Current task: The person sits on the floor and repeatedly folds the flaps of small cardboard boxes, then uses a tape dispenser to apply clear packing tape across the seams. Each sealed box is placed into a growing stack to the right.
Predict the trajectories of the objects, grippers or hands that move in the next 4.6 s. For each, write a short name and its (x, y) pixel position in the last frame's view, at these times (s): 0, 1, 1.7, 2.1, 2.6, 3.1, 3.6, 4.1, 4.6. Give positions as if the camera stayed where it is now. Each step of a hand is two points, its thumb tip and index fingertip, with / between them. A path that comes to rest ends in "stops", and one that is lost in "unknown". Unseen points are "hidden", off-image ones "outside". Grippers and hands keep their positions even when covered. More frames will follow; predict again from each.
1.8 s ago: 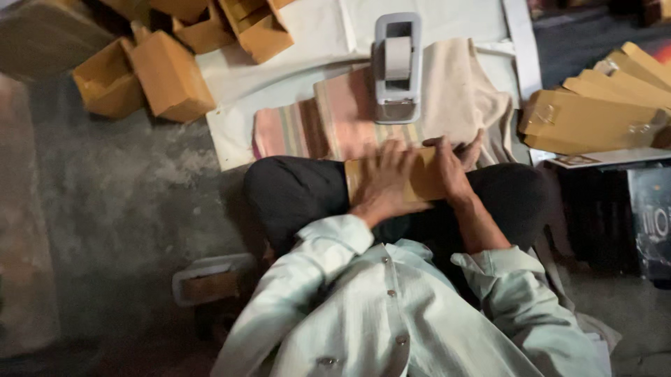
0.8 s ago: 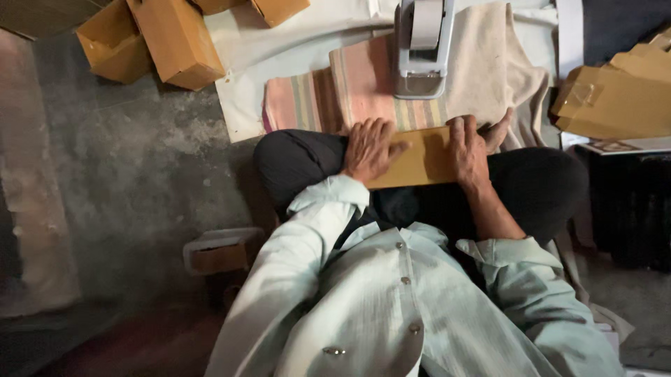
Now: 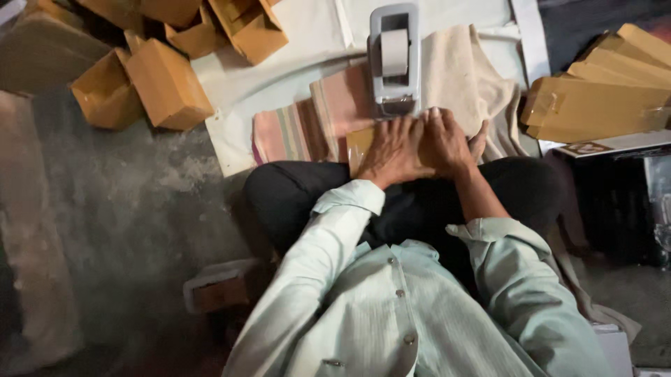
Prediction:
flat brown cardboard box: (404, 152) (388, 158) (464, 82) outside outside outside outside outside hidden
flat brown cardboard box: (598, 110) (598, 110) (598, 110) (598, 110) (598, 110) (587, 114) (582, 107) (454, 136) (399, 203)
left hand: (435, 175)/(419, 115) (359, 133)/(351, 137) (316, 128)/(343, 133) (339, 129)/(355, 142) (349, 132)/(354, 143) (357, 135)/(352, 148) (357, 138)/(349, 146) (405, 142)/(409, 132) (367, 151)/(362, 146)
right hand: (430, 127)/(433, 114) (424, 119)/(419, 122) (527, 80)/(516, 95) (486, 100)/(480, 103) (442, 124)/(452, 115) (549, 120)/(572, 91) (596, 88)/(599, 81) (430, 167)/(423, 136) (413, 162)/(417, 132)

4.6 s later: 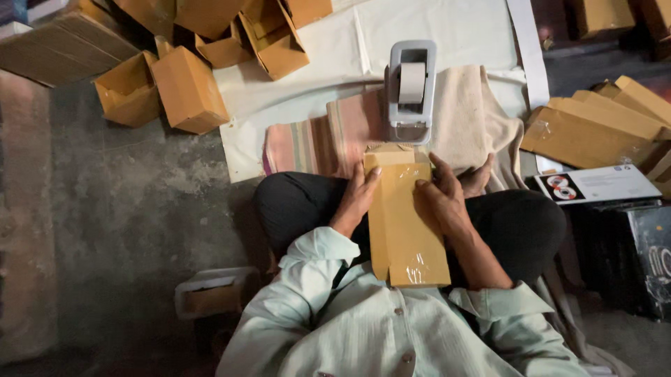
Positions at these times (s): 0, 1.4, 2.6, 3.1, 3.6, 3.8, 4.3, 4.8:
flat brown cardboard box: (407, 218) (401, 211) (401, 190) (411, 181) (420, 184) (417, 183) (409, 180) (412, 189)
left hand: (379, 166)/(374, 162) (385, 160)/(378, 168) (397, 142)/(380, 133) (399, 115)/(394, 128) (394, 137)/(394, 142) (392, 140)/(393, 146) (396, 140)/(393, 151) (346, 154)/(351, 158)
right hand: (422, 180)/(428, 153) (419, 166)/(425, 154) (409, 148)/(407, 149) (414, 147)/(409, 146) (414, 146)/(410, 146) (415, 146)/(410, 147) (415, 141)/(412, 143) (408, 149)/(406, 151)

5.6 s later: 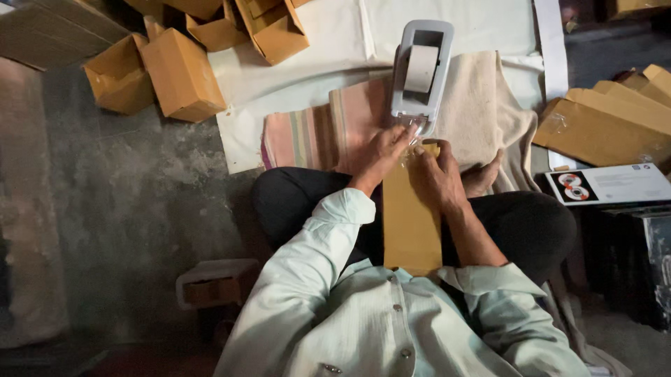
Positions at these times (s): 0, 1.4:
flat brown cardboard box: (412, 209) (403, 222)
left hand: (411, 135)/(412, 144) (400, 160)/(398, 149)
right hand: (421, 152)/(422, 148) (397, 183)/(416, 157)

